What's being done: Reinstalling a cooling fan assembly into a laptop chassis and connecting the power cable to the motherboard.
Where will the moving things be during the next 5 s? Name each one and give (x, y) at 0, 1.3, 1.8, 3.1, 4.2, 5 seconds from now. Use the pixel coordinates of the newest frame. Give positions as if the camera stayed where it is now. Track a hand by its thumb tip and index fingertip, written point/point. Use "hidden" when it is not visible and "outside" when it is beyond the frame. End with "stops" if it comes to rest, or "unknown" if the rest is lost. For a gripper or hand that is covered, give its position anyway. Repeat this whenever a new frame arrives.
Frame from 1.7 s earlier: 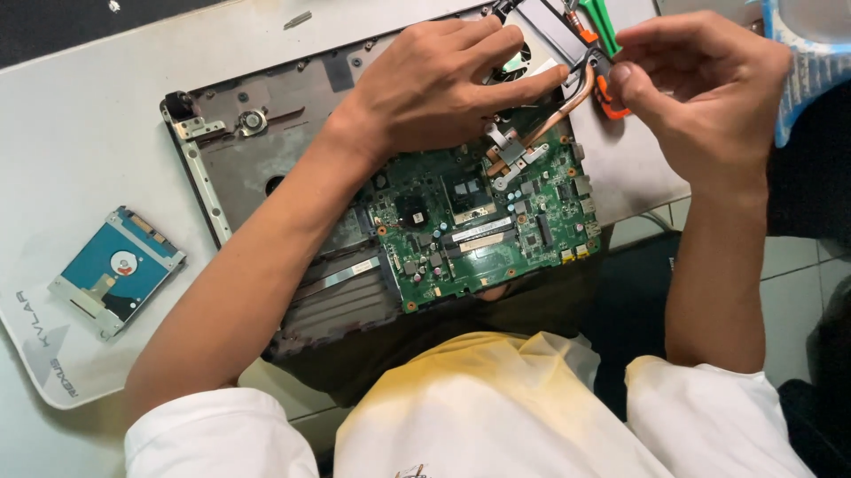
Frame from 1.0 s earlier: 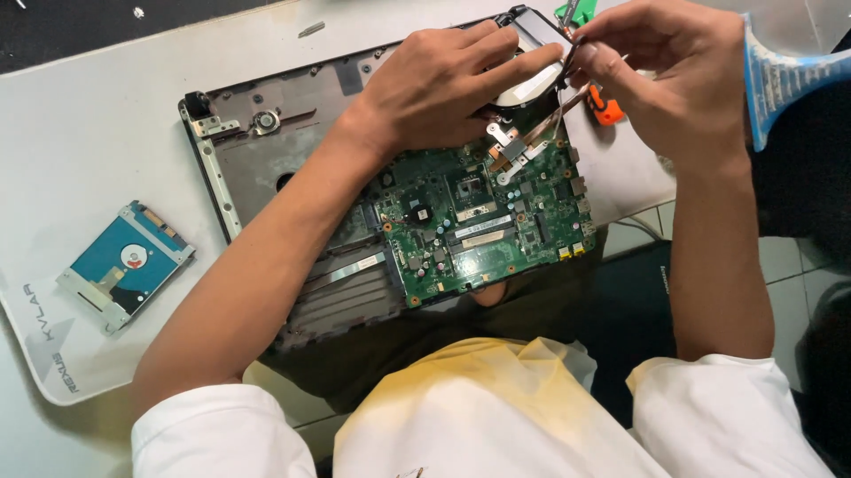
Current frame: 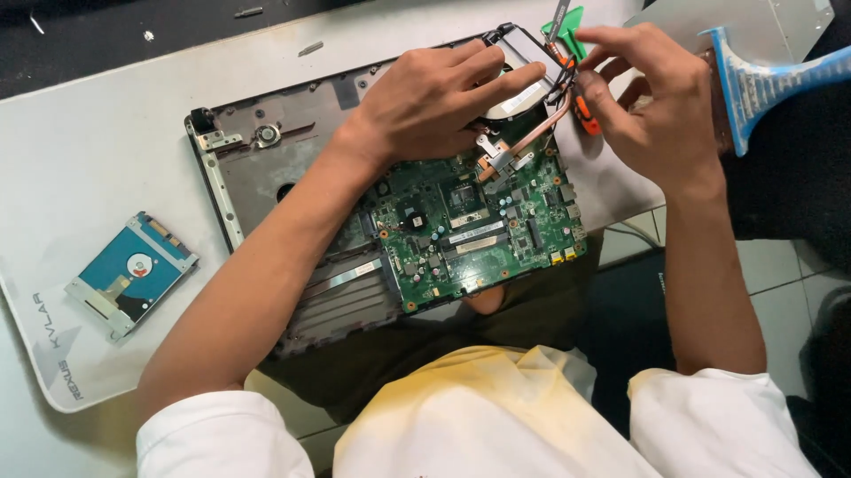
left hand: (481, 94)/(539, 66) (483, 95)/(537, 74) (479, 97)/(527, 74) (473, 95)/(511, 89) (465, 105)/(468, 96) (433, 93)/(434, 64)
right hand: (582, 79)/(576, 42) (543, 115)/(553, 100) (547, 93)/(558, 90) (576, 164)/(588, 125) (539, 147)/(492, 45) (535, 150)/(495, 61)

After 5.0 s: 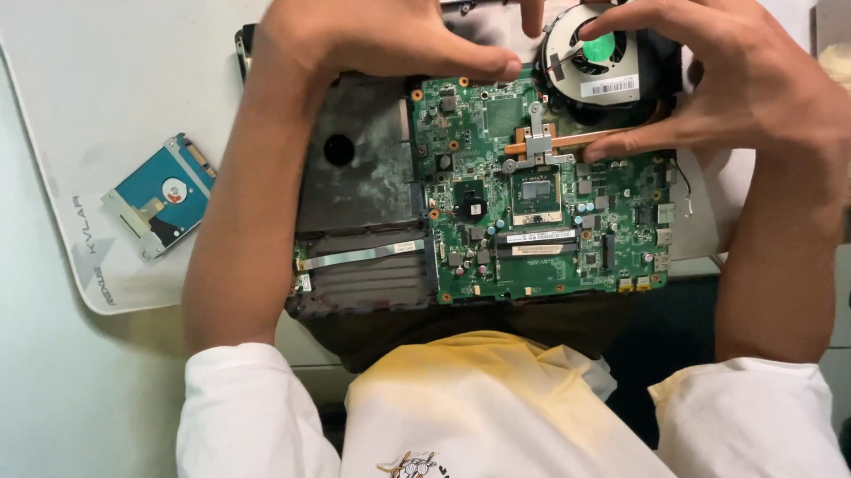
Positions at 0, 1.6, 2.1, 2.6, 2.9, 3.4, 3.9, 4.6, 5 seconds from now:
laptop cooling fan with copper heat pipe: (598, 69) (591, 58) (588, 64) (583, 63) (576, 70) (564, 82) (558, 72) (566, 75) (560, 81)
left hand: (509, 71)/(518, 31) (512, 88)/(499, 65) (508, 113)/(498, 87) (498, 123)/(489, 95) (500, 115)/(527, 30) (505, 144)/(525, 41) (485, 164)/(547, 6) (509, 161)/(537, 60) (497, 158)/(537, 51)

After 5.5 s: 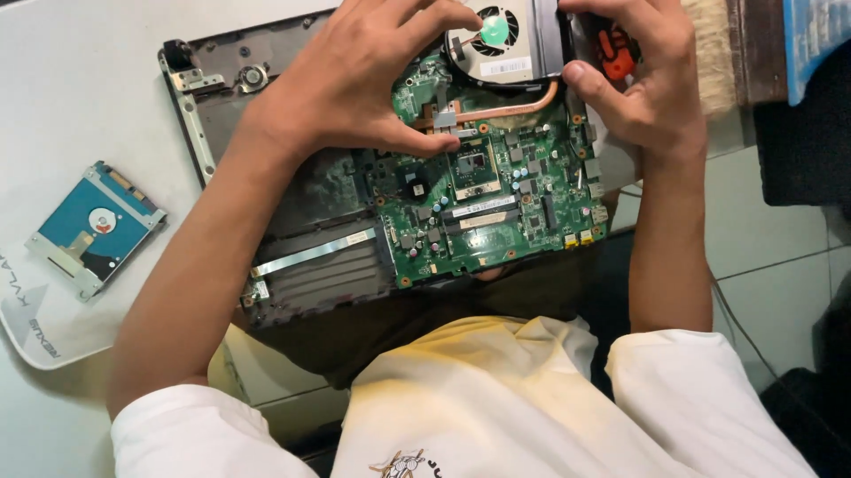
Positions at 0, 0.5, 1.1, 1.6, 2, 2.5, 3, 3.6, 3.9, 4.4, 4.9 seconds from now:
laptop cooling fan with copper heat pipe: (499, 50) (513, 56) (534, 53) (561, 67) (550, 68) (561, 74) (534, 84) (528, 74) (531, 77) (536, 66) (537, 62)
left hand: (440, 130)/(471, 19) (444, 119)/(471, 31) (461, 125)/(487, 3) (464, 117)/(488, 3) (463, 121)/(489, 14) (461, 121)/(487, 13) (481, 30)/(479, 27) (514, 140)/(504, 1) (515, 121)/(502, 14) (528, 108)/(510, 4) (536, 103)/(509, 7)
right hand: (568, 75)/(572, 4) (533, 146)/(520, 1) (542, 98)/outside (573, 112)/(541, 13) (541, 111)/(537, 17) (562, 125)/(542, 25) (574, 65)/(580, 3) (562, 58)/outside (581, 49)/outside (587, 122)/(615, 90) (592, 112)/(588, 83)

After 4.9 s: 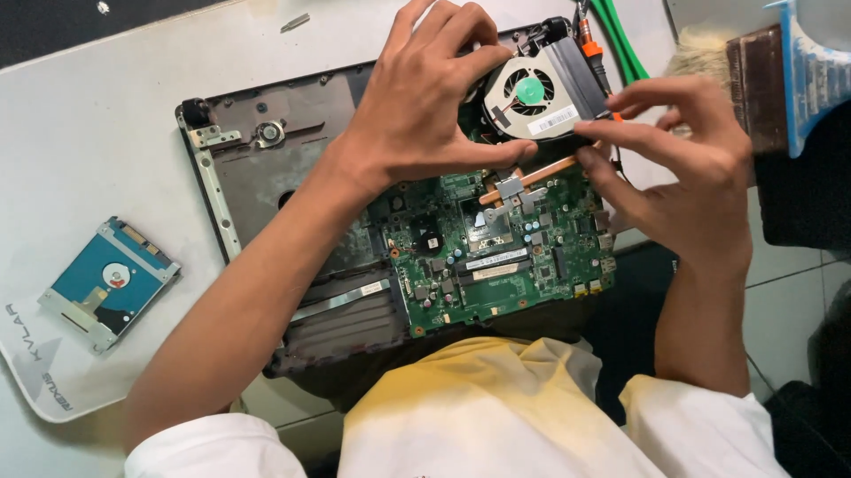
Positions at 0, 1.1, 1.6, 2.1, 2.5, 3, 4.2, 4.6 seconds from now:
left hand: (535, 146)/(508, 52) (501, 125)/(516, 61) (494, 152)/(516, 61) (493, 120)/(501, 84) (493, 118)/(504, 78) (503, 119)/(508, 68) (502, 124)/(473, 106) (499, 121)/(479, 106)
right hand: (589, 154)/(586, 129) (564, 145)/(555, 145) (563, 144)/(550, 146) (569, 152)/(560, 145) (570, 147)/(568, 135) (546, 105)/(570, 30) (553, 111)/(572, 43) (553, 114)/(572, 44)

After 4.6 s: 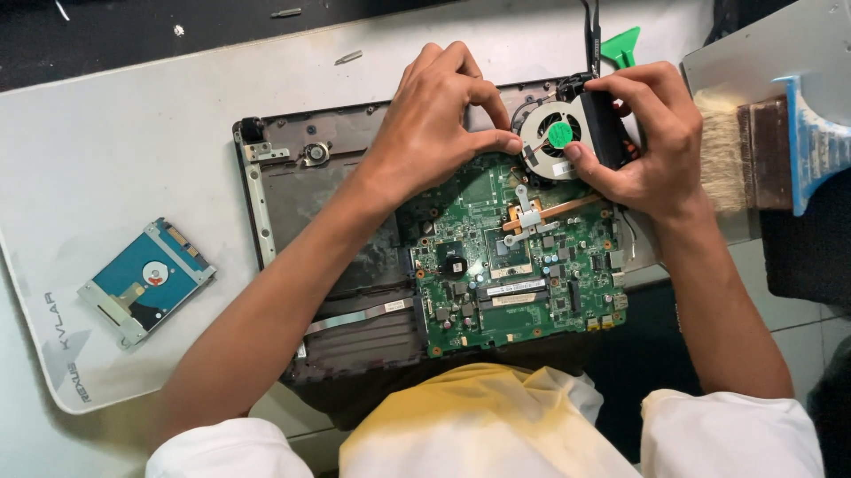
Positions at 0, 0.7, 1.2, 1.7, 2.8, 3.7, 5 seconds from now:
laptop cooling fan with copper heat pipe: (562, 146) (563, 146) (558, 144) (559, 146) (562, 141) (569, 160) (550, 180)
left hand: (518, 150)/(500, 135) (520, 151)/(510, 131) (521, 154)/(513, 124) (516, 145)/(518, 125) (534, 148)/(519, 111) (532, 157)/(536, 121) (508, 160)/(509, 149)
right hand: (568, 147)/(589, 85) (569, 146)/(590, 85) (570, 142)/(585, 83) (571, 144)/(584, 86) (553, 124)/(554, 89) (574, 104)/(574, 83) (550, 205)/(581, 121)

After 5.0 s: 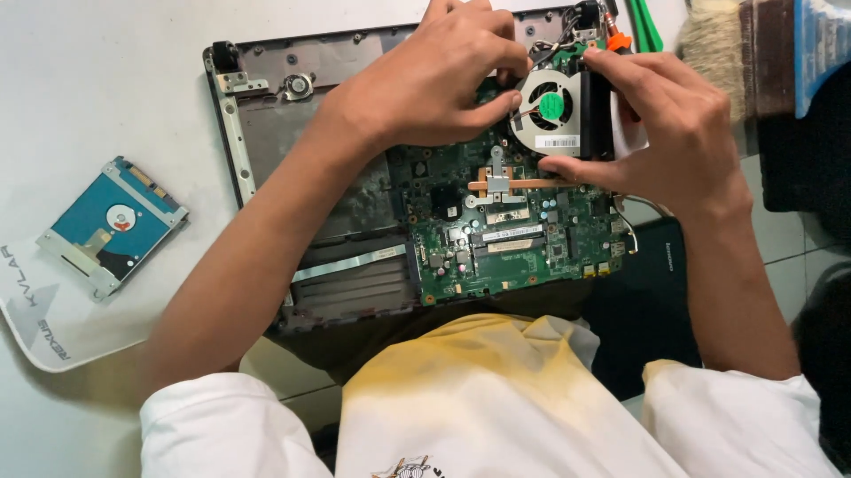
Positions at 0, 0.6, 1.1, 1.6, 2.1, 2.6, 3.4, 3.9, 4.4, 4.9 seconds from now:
left hand: (508, 97)/(509, 84) (515, 101)/(511, 71) (515, 105)/(509, 77) (512, 133)/(495, 72) (511, 133)/(499, 75) (516, 137)/(503, 74) (506, 138)/(539, 27) (506, 139)/(524, 43) (508, 133)/(525, 55) (511, 140)/(520, 51)
right hand: (551, 148)/(589, 51) (564, 131)/(592, 61) (572, 134)/(593, 59) (596, 161)/(586, 71) (592, 151)/(599, 86) (592, 152)/(593, 84) (587, 148)/(584, 68) (555, 77)/(545, 31) (555, 77)/(550, 44) (562, 76)/(561, 32)

